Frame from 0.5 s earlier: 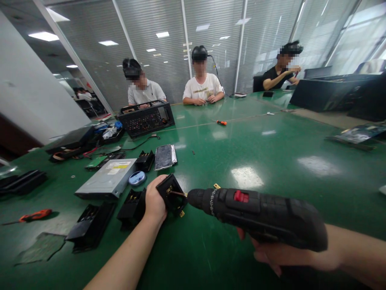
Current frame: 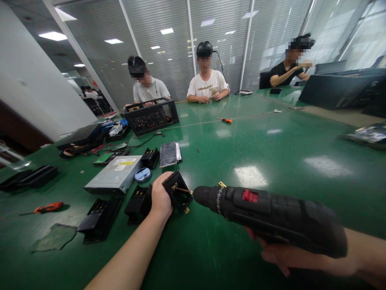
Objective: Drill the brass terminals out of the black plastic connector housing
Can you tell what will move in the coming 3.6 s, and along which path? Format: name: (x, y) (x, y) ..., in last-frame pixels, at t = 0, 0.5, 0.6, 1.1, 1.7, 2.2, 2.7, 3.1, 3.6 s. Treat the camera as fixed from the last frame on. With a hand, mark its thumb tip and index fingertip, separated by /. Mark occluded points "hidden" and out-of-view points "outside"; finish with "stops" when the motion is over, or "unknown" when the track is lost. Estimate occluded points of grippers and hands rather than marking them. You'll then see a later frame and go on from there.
black cordless drill: (270, 215) (273, 216) (271, 216) (271, 216) (272, 216) (268, 217) (253, 195) (266, 182) (268, 194)
black plastic connector housing: (177, 191) (178, 191) (177, 192) (177, 191) (177, 191) (176, 191) (179, 181) (190, 176) (188, 177)
left hand: (171, 173)/(171, 176) (172, 173)/(171, 176) (172, 173)/(171, 176) (172, 173)/(172, 176) (171, 173)/(171, 177) (172, 174)/(171, 176) (173, 166)/(172, 167) (186, 160)/(184, 163) (185, 161)/(183, 162)
right hand: (260, 267)/(249, 253) (261, 271)/(249, 249) (259, 266)/(248, 249) (257, 263)/(257, 258) (260, 268)/(244, 247) (261, 267)/(247, 248) (252, 240)/(236, 216) (264, 222)/(246, 203) (263, 244)/(252, 219)

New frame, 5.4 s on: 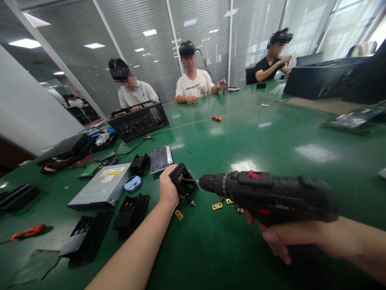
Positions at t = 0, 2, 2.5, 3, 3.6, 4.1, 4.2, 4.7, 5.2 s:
black cordless drill: (270, 197) (286, 215) hidden hidden (285, 212) stops
right hand: (262, 241)/(247, 228) (270, 256)/(256, 245) unknown

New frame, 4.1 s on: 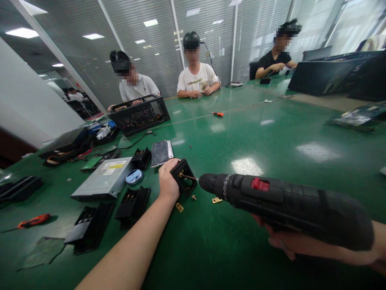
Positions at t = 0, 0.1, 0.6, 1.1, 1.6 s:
right hand: (266, 246)/(269, 248) (265, 242)/(263, 241) (265, 242)/(258, 238) (263, 245)/(255, 235) (263, 244)/(257, 238)

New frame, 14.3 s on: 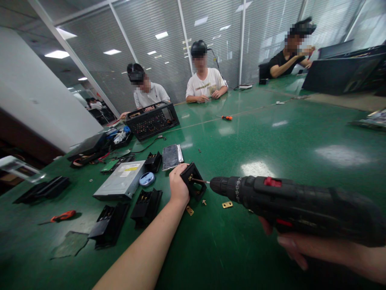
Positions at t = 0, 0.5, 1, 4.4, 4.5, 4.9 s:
black cordless drill: hidden hidden (299, 207) (291, 201) stops

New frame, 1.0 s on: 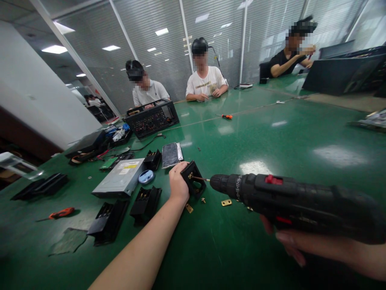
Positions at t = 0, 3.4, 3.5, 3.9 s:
black cordless drill: (297, 205) (289, 199) stops
right hand: (271, 237)/(262, 227) (267, 232)/(264, 232) stops

